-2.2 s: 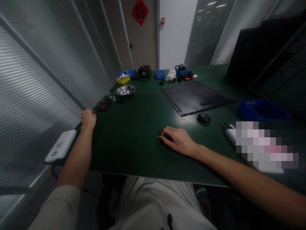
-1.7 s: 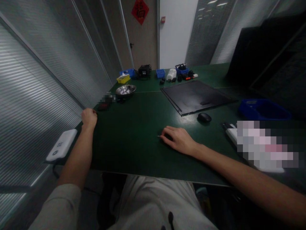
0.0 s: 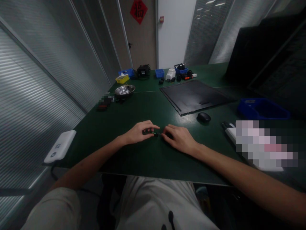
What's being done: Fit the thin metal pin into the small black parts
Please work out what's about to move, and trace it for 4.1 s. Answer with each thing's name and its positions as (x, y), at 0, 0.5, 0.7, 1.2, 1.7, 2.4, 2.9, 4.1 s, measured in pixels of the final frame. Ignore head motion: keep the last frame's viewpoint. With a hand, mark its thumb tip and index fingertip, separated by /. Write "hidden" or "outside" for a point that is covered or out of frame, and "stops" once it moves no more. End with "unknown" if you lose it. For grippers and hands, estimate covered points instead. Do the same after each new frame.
left hand: (155, 136)/(160, 129) (156, 136)/(159, 134) (156, 137)/(159, 134) (157, 138)/(159, 135) (157, 138)/(160, 137) (155, 132)/(158, 132) (156, 138)/(160, 136) unknown

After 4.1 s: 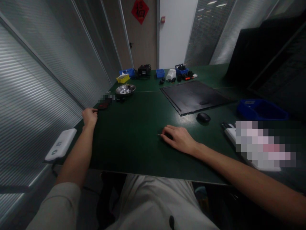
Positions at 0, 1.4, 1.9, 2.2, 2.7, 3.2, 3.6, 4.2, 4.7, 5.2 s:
small black part: hidden hidden hidden hidden hidden hidden (151, 123) (156, 134) stops

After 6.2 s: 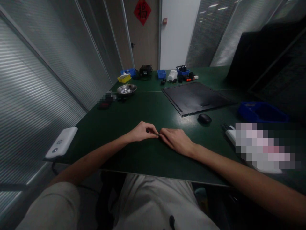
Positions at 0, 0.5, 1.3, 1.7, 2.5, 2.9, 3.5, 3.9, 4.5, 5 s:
thin metal pin: (159, 135) (160, 133) (162, 130) (163, 131) stops
left hand: (158, 138)/(158, 135) (158, 136)/(160, 134) (155, 129)/(161, 125) (159, 133)/(164, 133) (158, 133)/(160, 130) (155, 129)/(157, 128) (159, 136)/(160, 132) (156, 133)/(159, 130) (107, 112)/(108, 109) (100, 112)/(102, 110)
right hand: (161, 136)/(163, 138) (162, 135)/(164, 136) (164, 132)/(165, 134) (162, 135)/(160, 131) (163, 132)/(163, 133) (164, 131)/(162, 128) stops

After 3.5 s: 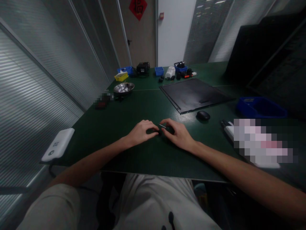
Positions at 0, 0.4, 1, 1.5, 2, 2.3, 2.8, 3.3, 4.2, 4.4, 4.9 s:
thin metal pin: (163, 127) (162, 127) (162, 127) (162, 127) (162, 128) (161, 128) (161, 128) (162, 128) (166, 131) stops
left hand: (157, 135)/(159, 131) (155, 132)/(158, 129) (104, 112)/(105, 109) (97, 112)/(99, 110) (95, 112)/(99, 110) (96, 112)/(97, 110) (96, 112)/(98, 110) (97, 112)/(99, 111) (98, 112)/(97, 112) (97, 112)/(98, 111) (150, 127)/(151, 127)
right hand: (163, 130)/(161, 125) (163, 130)/(161, 125) (163, 131)/(161, 127) (163, 131)/(160, 127) (163, 132)/(160, 128) (163, 132)/(160, 128) (163, 132)/(160, 128) (163, 132)/(160, 129) (172, 135)/(170, 139) (171, 135)/(170, 139) (167, 134)/(162, 129)

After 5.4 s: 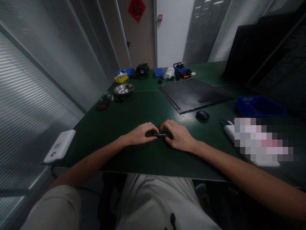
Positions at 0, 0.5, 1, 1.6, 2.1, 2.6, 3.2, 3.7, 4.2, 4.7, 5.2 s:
left hand: (156, 139)/(159, 135) (153, 135)/(158, 130) (155, 137)/(160, 133) (156, 136)/(159, 133) (156, 135)/(159, 131) (155, 134)/(160, 131) (155, 132)/(160, 129) (156, 132)/(159, 129) (156, 133)/(160, 130) (157, 135)/(161, 133) (158, 135)/(160, 132)
right hand: (167, 137)/(162, 131) (164, 135)/(163, 131) (164, 135)/(163, 131) (164, 135)/(163, 131) (164, 135)/(162, 131) (164, 133)/(163, 131) (163, 132)/(164, 131) (163, 132)/(163, 132) (163, 133)/(163, 133) stops

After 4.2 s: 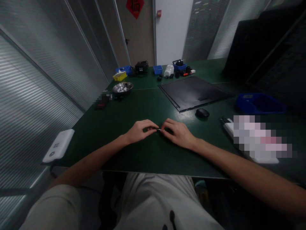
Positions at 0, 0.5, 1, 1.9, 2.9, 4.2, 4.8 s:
left hand: (156, 131)/(159, 129) (157, 134)/(160, 132) (158, 133)/(159, 131) (158, 134)/(159, 131) (157, 134)/(160, 131) (97, 113)/(98, 111) (96, 111)/(95, 111)

